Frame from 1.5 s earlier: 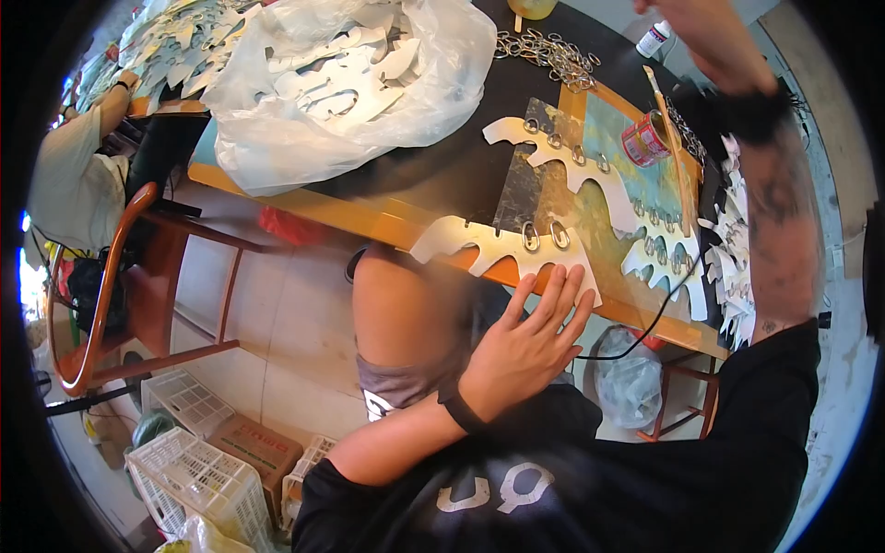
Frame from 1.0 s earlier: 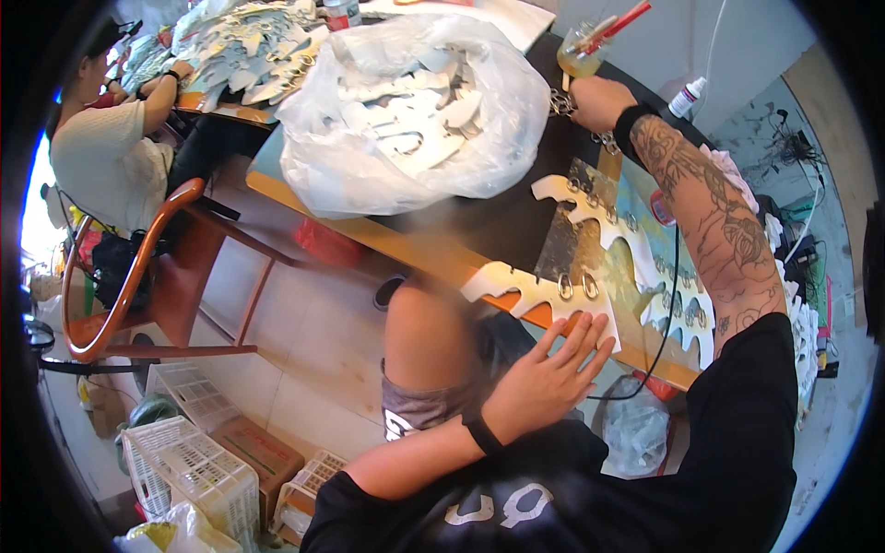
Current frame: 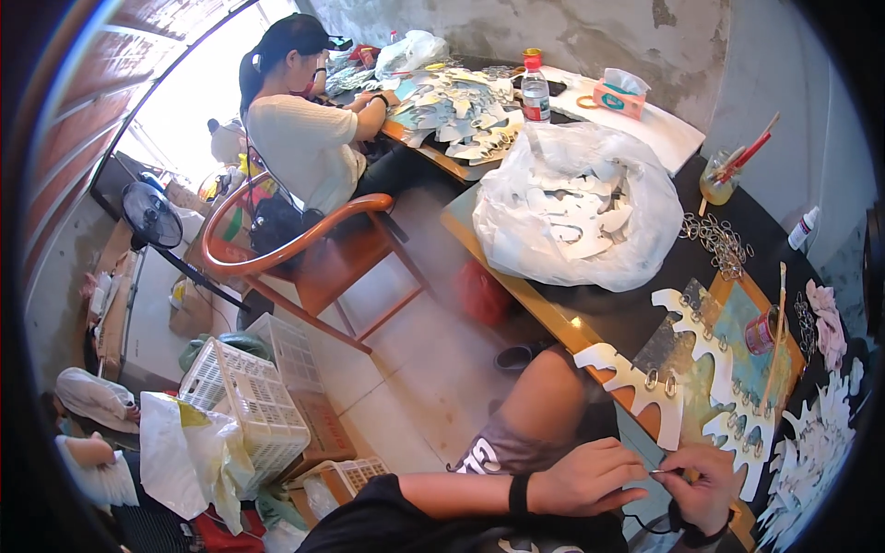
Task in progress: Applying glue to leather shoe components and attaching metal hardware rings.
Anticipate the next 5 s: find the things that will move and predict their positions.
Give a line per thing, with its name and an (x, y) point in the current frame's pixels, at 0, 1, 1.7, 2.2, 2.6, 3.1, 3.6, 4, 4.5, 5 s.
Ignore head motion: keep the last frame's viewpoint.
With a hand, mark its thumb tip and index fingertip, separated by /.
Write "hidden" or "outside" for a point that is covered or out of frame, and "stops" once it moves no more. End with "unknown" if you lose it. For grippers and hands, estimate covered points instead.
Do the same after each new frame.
oval metal ring: (654, 473) (654, 425) (630, 367) stops
left hand: (638, 492)/(643, 474) (614, 464)/(622, 445) (616, 462)/(632, 423) (612, 461)/(630, 422) (610, 463)/(631, 423) (606, 460)/(626, 421) (611, 452)/(632, 414) unknown
right hand: (657, 476)/(667, 466) (661, 439)/(666, 428) (643, 369)/(647, 365) (653, 386)/(649, 368) (651, 416)/(634, 377) (641, 411)/(637, 378) (726, 272)/(730, 266) (733, 270)/(734, 262) (732, 275)/(741, 266) (736, 285)/(743, 269)

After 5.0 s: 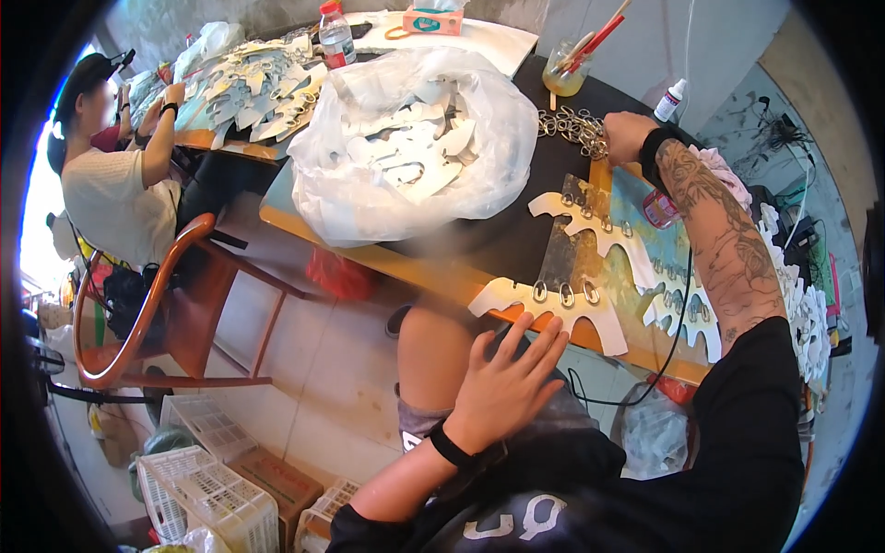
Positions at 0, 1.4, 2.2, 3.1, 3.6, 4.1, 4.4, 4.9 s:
white notched leather shoe piece: (553, 301) (553, 301) (553, 301) (553, 301) (553, 301) (553, 301) (532, 307) (531, 312)
left hand: (554, 381)/(563, 333) (559, 381)/(562, 334) (558, 382)/(565, 338) (550, 382)/(565, 331) (523, 364)/(543, 327) (532, 357)/(546, 321) (463, 319)/(464, 298) (460, 319)/(457, 296)
right hand: (615, 167)/(618, 150) (520, 277)/(520, 270) (568, 311)/(527, 291) (644, 265)/(635, 221) (785, 282)/(777, 263) (608, 374)/(611, 354) (598, 379)/(595, 349) (607, 390)/(589, 361)

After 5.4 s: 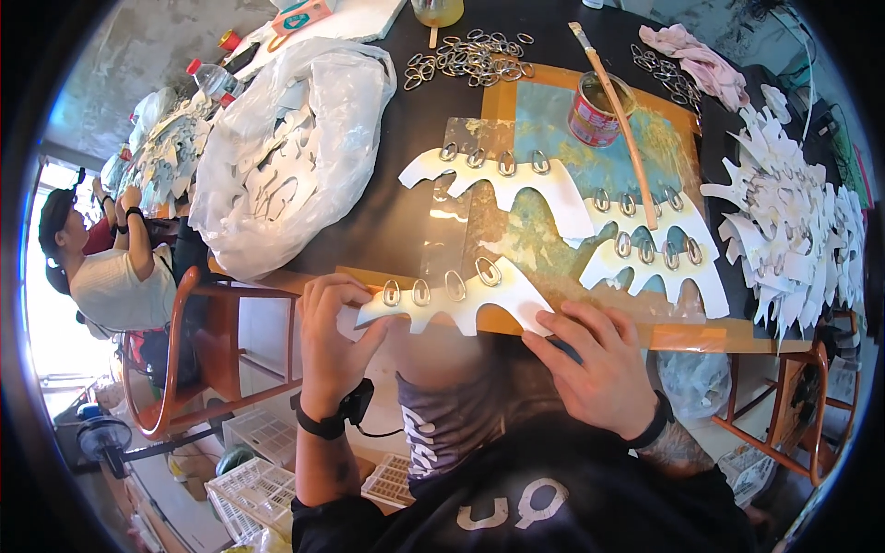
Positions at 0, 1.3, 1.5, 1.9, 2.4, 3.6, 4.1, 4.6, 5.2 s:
white notched leather shoe piece: (445, 300) (469, 238) stops
white notched leather piece with rings: (643, 216) (643, 216) (643, 216) (647, 216) (690, 187) (570, 427) (432, 409) (438, 437) (446, 438)
left hand: (380, 321)/(363, 297) (361, 305)/(351, 332) (371, 311)/(359, 336) (385, 334)/(373, 347) (352, 355)/(311, 325) (342, 446)/(359, 438) (446, 445)/(439, 444) (416, 464)/(391, 469) (410, 461)/(393, 465)
right hand: (560, 368)/(531, 336) (717, 289)/(728, 297) (727, 281)/(738, 273) (700, 230)/(706, 214) (760, 189)/(757, 184) (686, 398)/(692, 368) (461, 467)/(449, 456) (460, 457)/(443, 445) (464, 435)/(457, 436)

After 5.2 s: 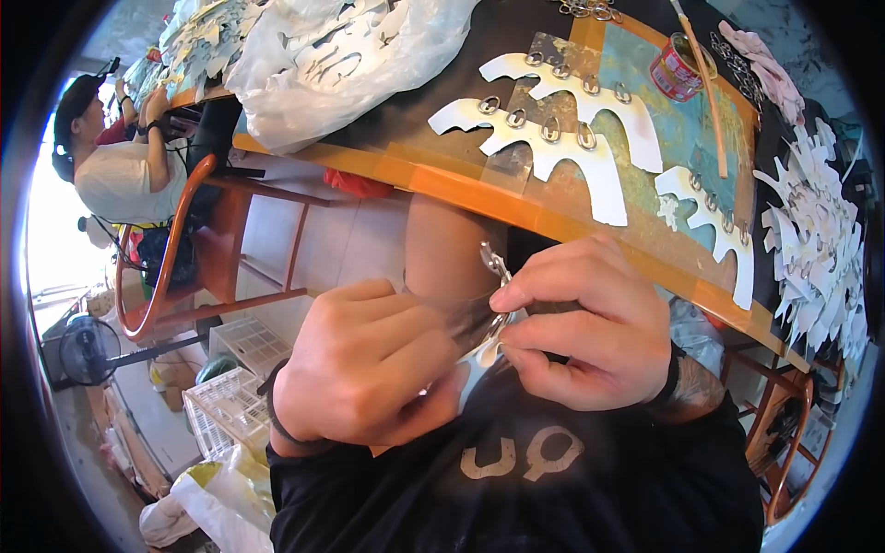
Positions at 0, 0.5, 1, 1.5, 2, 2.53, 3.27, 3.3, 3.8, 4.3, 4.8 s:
white notched leather piece with rings: (488, 346) (523, 314) (502, 290) (505, 282) (772, 197) (606, 235) (601, 228) stops
left hand: (443, 368)/(427, 367) (478, 323)/(486, 306) (470, 316)/(479, 306) (482, 310)/(489, 293) (480, 309)/(447, 306) (584, 273)/(597, 251) (582, 247)/(589, 240) (581, 243)/(588, 237) (581, 239)/(588, 234) (589, 259)/(592, 250) (594, 257)/(594, 248)
right hand: (517, 341)/(520, 335) (522, 341)/(529, 316) (528, 328)/(542, 304) (523, 314)/(524, 300) (764, 268)/(769, 256) (608, 270)/(611, 248) (610, 256)/(616, 238) (610, 256)/(617, 239) (610, 250)/(617, 240) (613, 245)/(621, 240) (616, 243)/(623, 239)

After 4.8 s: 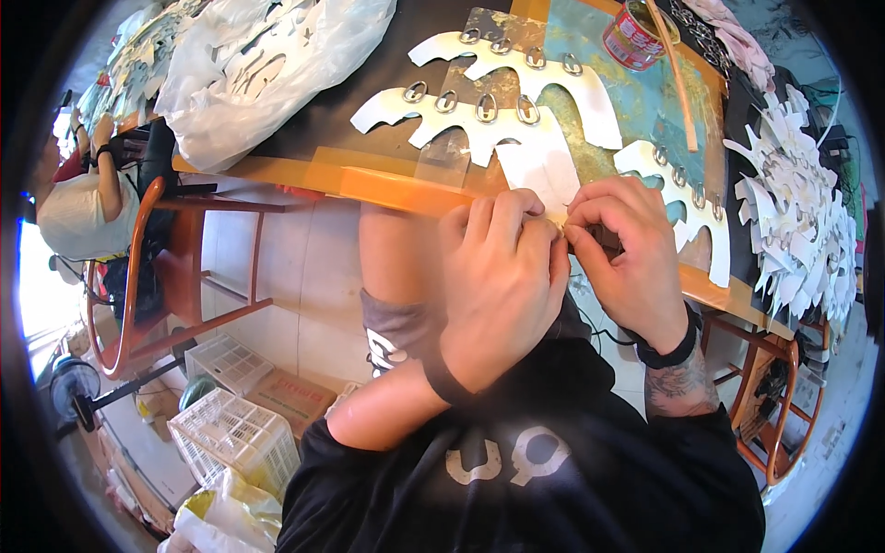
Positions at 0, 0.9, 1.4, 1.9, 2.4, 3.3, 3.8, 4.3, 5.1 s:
white notched leather piece with rings: (556, 212) (548, 211) (546, 195) (541, 206) (540, 203) (533, 202) (538, 200) (530, 203) (530, 213)
left hand: (551, 247)/(550, 239) (535, 234)/(535, 226) (533, 237)/(534, 226) (533, 245)/(531, 231) (535, 243)/(536, 237) (507, 228)/(506, 221) (506, 225)/(504, 223) (508, 226)/(492, 206) (518, 255)/(514, 230)
right hand: (575, 231)/(581, 226) (570, 235)/(571, 219) (567, 236)/(565, 220) (563, 235)/(566, 226) (557, 232)/(565, 222) (554, 229)/(554, 219) (555, 228)/(556, 220) stops

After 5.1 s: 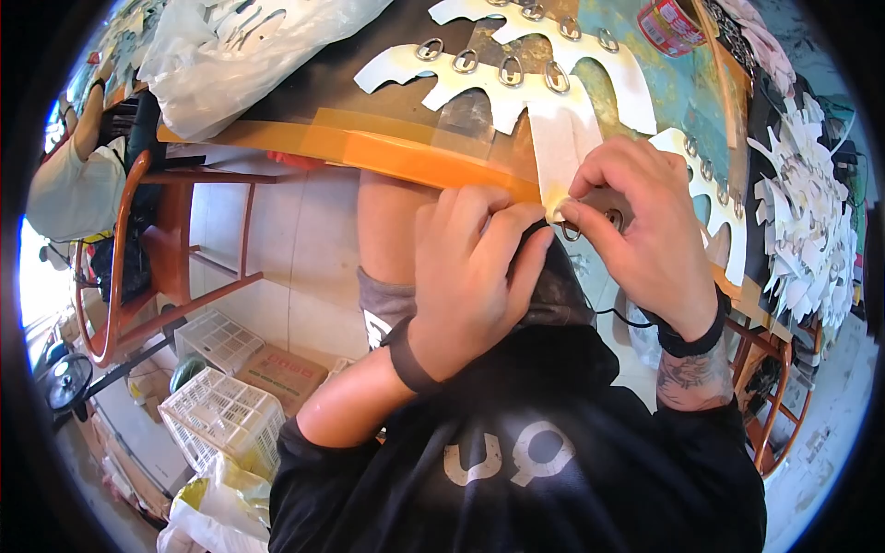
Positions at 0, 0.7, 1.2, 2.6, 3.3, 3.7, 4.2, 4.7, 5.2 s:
white notched leather piece with rings: (557, 194) (561, 182) (554, 181) (563, 186) (562, 188) (565, 177) stops
left hand: (540, 237)/(541, 211) (542, 219)/(542, 214) (519, 214)/(524, 208) (539, 251)/(547, 236) (537, 255)/(550, 236) (552, 267)/(564, 216) (548, 263)/(564, 217) (558, 267)/(566, 210) (561, 268)/(568, 212)
right hand: (579, 208)/(590, 197) (575, 213)/(590, 197) (568, 211)/(592, 193) (579, 222)/(594, 211) (591, 215)/(597, 202) (595, 195)/(600, 183) (589, 206)/(596, 187) (601, 200)/(610, 187) (595, 193)/(599, 174)

